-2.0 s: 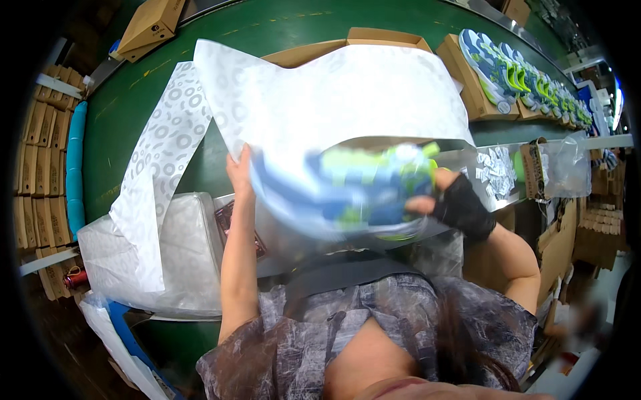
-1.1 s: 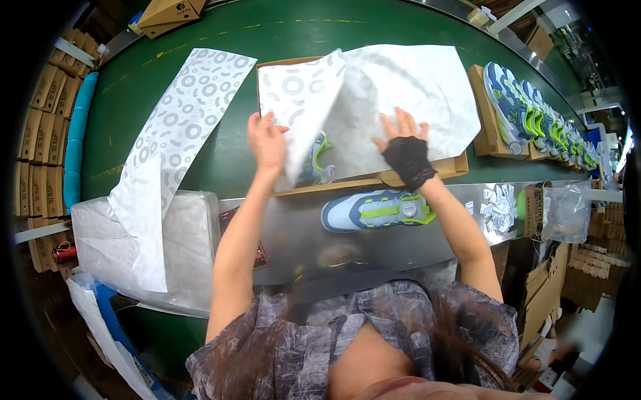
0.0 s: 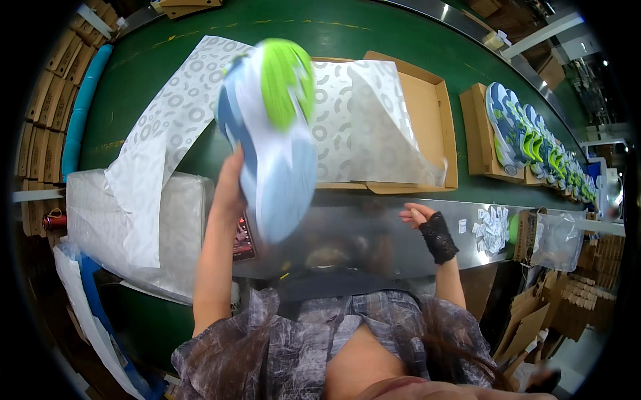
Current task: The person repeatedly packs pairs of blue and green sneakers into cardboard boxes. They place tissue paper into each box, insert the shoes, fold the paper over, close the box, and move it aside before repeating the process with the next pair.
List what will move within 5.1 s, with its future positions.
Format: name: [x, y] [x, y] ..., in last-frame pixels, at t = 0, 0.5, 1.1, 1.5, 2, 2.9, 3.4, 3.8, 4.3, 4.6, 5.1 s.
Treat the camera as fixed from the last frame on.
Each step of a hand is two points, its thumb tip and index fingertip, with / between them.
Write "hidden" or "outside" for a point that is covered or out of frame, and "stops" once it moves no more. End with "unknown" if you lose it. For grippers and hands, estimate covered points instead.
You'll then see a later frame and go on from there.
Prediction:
blue and green sneaker: [268, 135] [331, 123] hidden hidden hidden hidden hidden hidden hidden hidden hidden
cardboard shoe box: [401, 135] [391, 117] [326, 115] [353, 132] [385, 147] [362, 167] [161, 367] [149, 366] stops
patterned white tissue paper: [165, 130] [165, 130] [165, 130] [165, 130] [165, 130] [165, 130] [165, 130] [127, 212] [139, 191] [270, 103] [333, 132]
left hand: [244, 148]/[265, 141] [347, 116]/[334, 132] [286, 121]/[286, 130] [323, 119]/[318, 131] [358, 146]/[346, 154] [315, 183]/[304, 167] outside/[193, 378] [122, 264]/[126, 274] [94, 219]/[90, 219] [315, 209]/[328, 208] [372, 211]/[391, 186]
right hand: [414, 213]/[410, 206] [412, 185]/[419, 176] [374, 176]/[353, 154] [402, 200]/[382, 172] [387, 225]/[389, 193] [449, 219]/[458, 201] [394, 200]/[402, 187] [399, 199]/[407, 187] [385, 194]/[394, 175] [351, 211]/[347, 166] [446, 193]/[435, 182]

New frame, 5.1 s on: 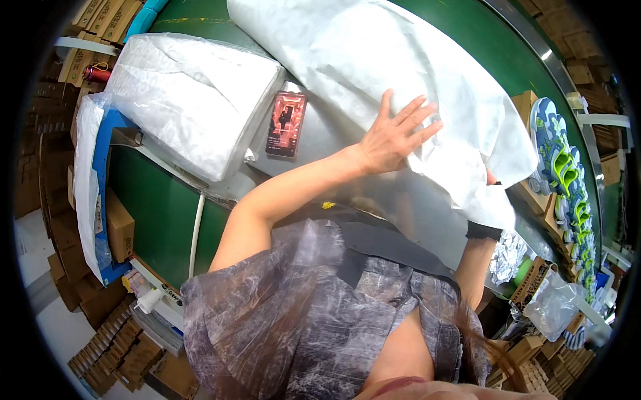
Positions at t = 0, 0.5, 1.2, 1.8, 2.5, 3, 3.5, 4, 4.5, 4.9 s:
patterned white tissue paper: [401, 90] [400, 67] [351, 39] [381, 74] [392, 67] [393, 59] [392, 58] [397, 39] [449, 65] [456, 98]
blue and green sneaker: [545, 146] [545, 146] [485, 144] [382, 194] stops
blue and green sneaker: [562, 148] [562, 148] [519, 139] [414, 168] stops
cardboard shoe box: [527, 190] [527, 190] [527, 190] [527, 190] [500, 142] [485, 137] stops
left hand: [413, 148]/[439, 125] [377, 83]/[382, 73] [407, 81]/[400, 82] [424, 127]/[428, 122] [441, 118]/[440, 102] [443, 91]/[448, 70] [470, 103]/[478, 90] [475, 109]/[462, 103] [500, 169]/[521, 140] [400, 78]/[389, 57]
right hand: [482, 174]/[476, 163] [509, 181]/[536, 167] [499, 200]/[512, 189] [482, 187]/[484, 180] [545, 207]/[544, 198] [473, 230]/[485, 229] [462, 223]/[464, 223] [447, 215]/[451, 210] [513, 148]/[535, 134] [556, 191]/[547, 192]

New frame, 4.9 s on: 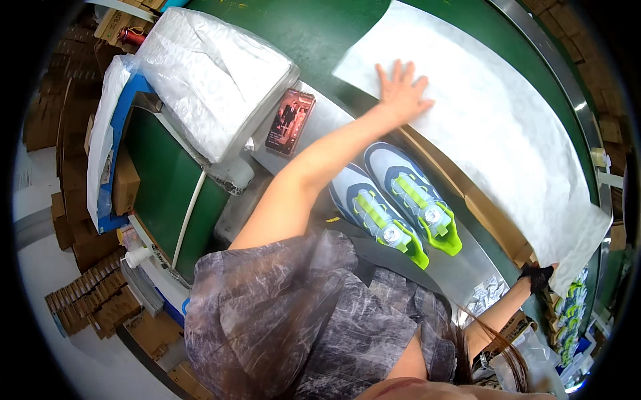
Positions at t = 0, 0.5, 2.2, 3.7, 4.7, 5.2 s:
patterned white tissue paper: [486, 135] [486, 155] [477, 120] [484, 116] hidden hidden
blue and green sneaker: [412, 197] [412, 197] [412, 197] [439, 97] hidden hidden
cardboard shoe box: [471, 195] [471, 195] [471, 195] [471, 195] [453, 98] [373, 70]
left hand: [431, 103]/[424, 77] [398, 85]/[393, 95] [450, 100]/[438, 93] [443, 87]/[431, 93] [408, 91]/[403, 98] [312, 90]/[340, 96]
right hand: [559, 259]/[549, 256] [554, 277]/[561, 306] [399, 156]/[404, 142] [459, 212]/[459, 204] [464, 192]/[466, 160] [484, 205]/[511, 184]

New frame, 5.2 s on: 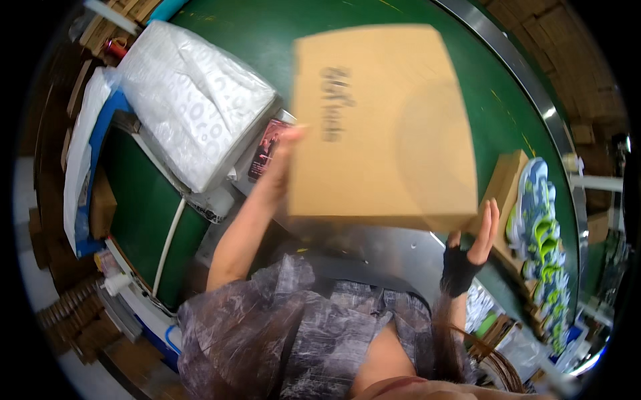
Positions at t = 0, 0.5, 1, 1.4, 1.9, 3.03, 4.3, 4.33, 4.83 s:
cardboard shoe box: [381, 125] [129, 166] [115, 156] [115, 156] [115, 156] [115, 156] [115, 156] [115, 156] hidden
blue and green sneaker: [529, 210] [529, 210] [512, 212] [362, 254] stops
blue and green sneaker: [547, 220] [547, 220] [542, 223] [398, 223] stops
cardboard shoe box: [503, 205] [503, 205] [503, 205] [503, 205] [502, 200] [448, 90] stops
patterned white tissue paper: hidden hidden hidden hidden hidden hidden [446, 173] [441, 180] [473, 164]
left hand: [302, 126]/[327, 130] [133, 195]/[153, 186] [313, 167]/[310, 155] [438, 213]/[425, 196] [441, 221]/[433, 199] [215, 123]/[207, 119] [416, 159]/[433, 132] [404, 149]/[421, 122] [362, 59]/[365, 83]
right hand: [462, 224]/[487, 205] [510, 230]/[530, 225] [504, 244]/[518, 241] [400, 279]/[408, 265] [482, 226]/[503, 210] [449, 295]/[452, 298] [538, 242]/[541, 246] [536, 255]/[537, 259] [500, 293]/[497, 294]

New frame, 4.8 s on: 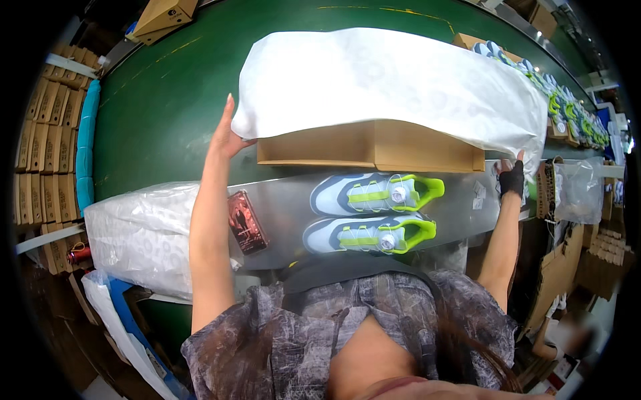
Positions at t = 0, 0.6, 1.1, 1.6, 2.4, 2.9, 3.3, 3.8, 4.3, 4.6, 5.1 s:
blue and green sneaker: [369, 236] [367, 230] [382, 94] hidden hidden hidden hidden hidden hidden hidden hidden
blue and green sneaker: [376, 194] [376, 194] [376, 194] [376, 194] [377, 186] [309, 86] [344, 93] hidden hidden hidden hidden
cardboard shoe box: [373, 145] [373, 145] [373, 145] [373, 145] [373, 145] [373, 145] [374, 79] [315, 97] [243, 170] [152, 300] [212, 380]
patterned white tissue paper: [391, 85] [401, 104] [323, 101] [332, 88] [387, 73] [387, 73] [387, 73] hidden hidden hidden hidden
blue and green sneaker: [504, 82] [504, 82] [504, 82] [504, 82] [504, 82] [504, 82] [504, 82] [504, 82] [504, 82] [504, 82] [464, 77]
blue and green sneaker: [516, 74] [516, 74] [516, 74] [516, 74] [516, 74] [516, 74] [516, 74] [516, 74] [516, 74] [516, 74] [484, 58]
left hand: [231, 98]/[255, 108] [273, 127]/[274, 123] [240, 119]/[238, 122] [316, 105]/[315, 101] [369, 215]/[361, 173] [301, 83]/[309, 94] [327, 109]/[332, 114] [277, 113]/[285, 120] [199, 226]/[192, 209] [176, 344]/[166, 323] [208, 298]/[212, 287]
right hand: [519, 157]/[519, 158] [409, 246]/[409, 243] [404, 103]/[401, 106] [347, 143]/[346, 122] [444, 183]/[431, 183] [409, 157]/[403, 154] [397, 150]/[405, 134] [387, 156]/[364, 134] [399, 169]/[400, 141] [467, 111]/[477, 93] [479, 99]/[486, 83]

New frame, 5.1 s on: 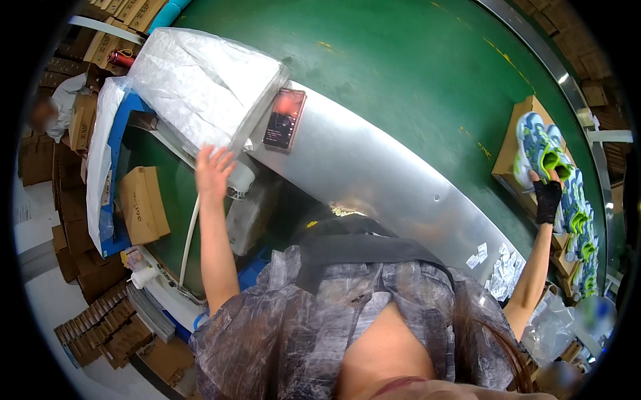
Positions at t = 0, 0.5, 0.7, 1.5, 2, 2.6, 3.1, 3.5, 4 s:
blue and green sneaker: [533, 152] [390, 206] [385, 203] stops
blue and green sneaker: [557, 153] [408, 168] [408, 176] stops
cardboard shoe box: [516, 160] [516, 160] [535, 157] [503, 141] [498, 138] stops
patterned white tissue paper: hidden hidden hidden hidden hidden hidden [323, 48] [417, 55] [476, 93]
small white desiccant packet: [472, 262] [472, 262] [472, 262] [471, 244] [487, 188] [403, 86] stops
left hand: [206, 147]/[215, 146] [439, 169]/[422, 164] [440, 176]/[416, 173] [400, 137]/[390, 125] [241, 69]/[243, 65] [202, 93]/[199, 95] [269, 17]/[276, 13] [448, 104]/[449, 81] [358, 32]/[350, 46]
right hand: [532, 176]/[546, 170] [429, 223]/[434, 204] [508, 182]/[517, 167] [468, 246]/[478, 249] [489, 198]/[494, 194] [460, 225]/[470, 232] [448, 169]/[482, 148] [528, 151]/[527, 149] [536, 229]/[537, 227]

